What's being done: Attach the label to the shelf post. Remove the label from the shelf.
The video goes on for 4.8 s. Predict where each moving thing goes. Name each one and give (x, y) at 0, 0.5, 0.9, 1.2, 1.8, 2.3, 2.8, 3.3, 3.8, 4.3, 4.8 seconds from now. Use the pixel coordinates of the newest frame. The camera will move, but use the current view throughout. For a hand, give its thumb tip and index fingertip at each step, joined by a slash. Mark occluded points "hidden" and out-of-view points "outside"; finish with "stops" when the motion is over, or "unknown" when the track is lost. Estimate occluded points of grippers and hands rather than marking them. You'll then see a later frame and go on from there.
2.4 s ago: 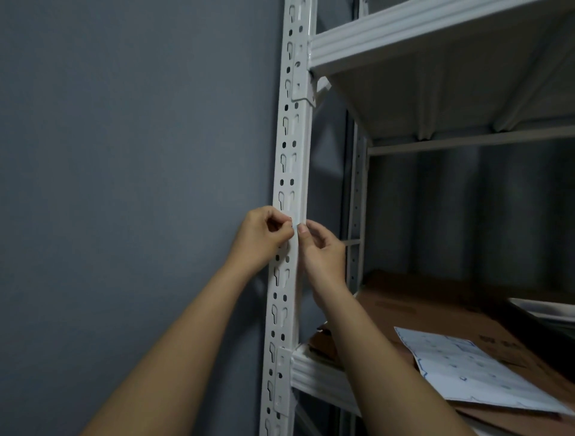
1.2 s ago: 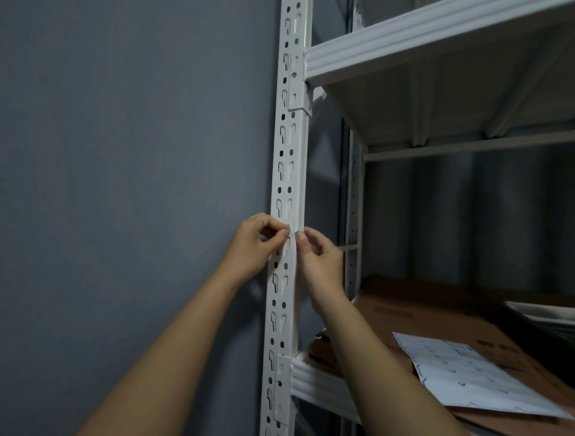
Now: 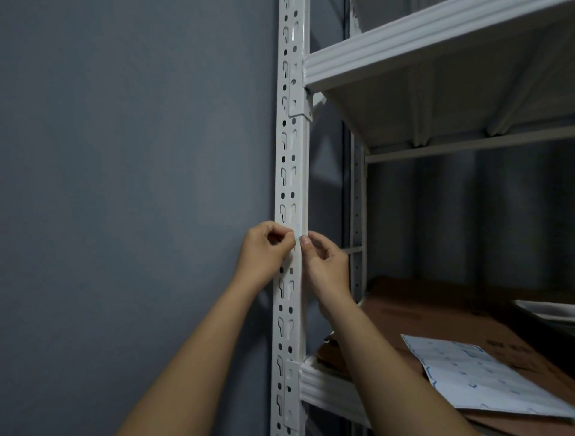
torn blue-and-white label scrap: hidden hidden hidden hidden hidden hidden hidden (292, 242) (371, 257) (471, 273) hidden
left hand: (292, 235)/(294, 236) (291, 238)/(291, 235) (293, 238)/(287, 243) (295, 240)/(288, 244) (290, 237)/(286, 241) (276, 234)/(279, 235) (274, 240)/(280, 239) (290, 239)/(297, 241) (367, 246)/(376, 252) (466, 272)/(475, 275) (523, 275)/(537, 277)
right hand: (303, 236)/(306, 231) (302, 236)/(305, 230) (301, 237)/(303, 229) (302, 237)/(304, 229) (303, 237)/(307, 229) (302, 237)/(302, 231) (289, 241)/(286, 237) (298, 240)/(289, 236) (380, 259)/(374, 248) (481, 274)/(472, 271) (545, 283)/(537, 268)

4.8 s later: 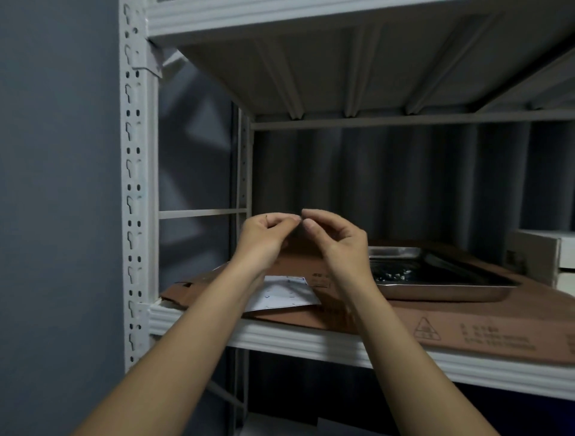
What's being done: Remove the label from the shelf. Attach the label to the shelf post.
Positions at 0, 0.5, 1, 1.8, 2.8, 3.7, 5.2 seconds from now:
white label backing sheet: (281, 293) (281, 293) (281, 293) (261, 305) (139, 389) (152, 406) (162, 393)
blue-bordered label marked 5-3: hidden hidden hidden hidden (170, 324) (139, 333) hidden
left hand: (298, 217)/(304, 218) (332, 224)/(339, 223) (349, 239)/(336, 251) (242, 278)/(238, 290) (122, 367)/(98, 325) (135, 344)/(139, 316) (113, 321)/(114, 327)
right hand: (307, 222)/(303, 212) (352, 220)/(346, 220) (383, 253)/(384, 258) (253, 290)/(277, 283) (178, 349)/(176, 340) (153, 348)/(146, 344) (139, 327)/(126, 322)

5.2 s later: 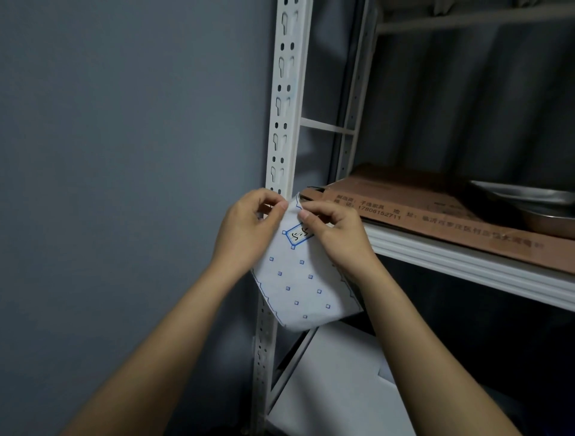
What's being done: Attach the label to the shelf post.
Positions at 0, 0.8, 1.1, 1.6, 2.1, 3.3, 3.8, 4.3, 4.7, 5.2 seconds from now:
white label backing sheet: (301, 270) (376, 187) (364, 227) stops
blue-bordered label marked 5-3: hidden (388, 109) (384, 111) (337, 109) (281, 85) stops
left hand: (284, 201)/(287, 206) (379, 100)/(378, 108) (379, 113)/(379, 111) (335, 114)/(337, 107) (273, 80)/(272, 79) (276, 80)/(259, 71) stops
right hand: (300, 211)/(294, 204) (421, 131)/(443, 122) (392, 112)/(390, 137) (341, 114)/(337, 122) (293, 79)/(289, 82) (291, 73)/(297, 81) stops

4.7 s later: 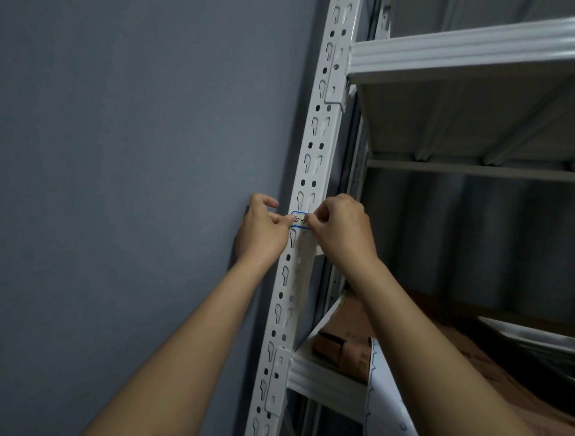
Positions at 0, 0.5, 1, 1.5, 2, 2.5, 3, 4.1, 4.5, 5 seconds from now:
left hand: (293, 210)/(275, 203) (292, 211)/(276, 202) (292, 212)/(279, 205) (277, 229)/(291, 219) (263, 267)/(270, 252) (265, 266)/(274, 251) (272, 258)/(279, 244) (277, 252)/(284, 238) (264, 266)/(272, 249) (270, 279)/(279, 264)
right hand: (308, 209)/(315, 217) (309, 208)/(316, 216) (310, 210)/(323, 203) (299, 196)/(327, 176) (281, 285)/(280, 244) (286, 273)/(289, 232) (290, 251)/(289, 211) (298, 240)/(287, 199) (283, 284)/(287, 235) (299, 289)/(290, 241)

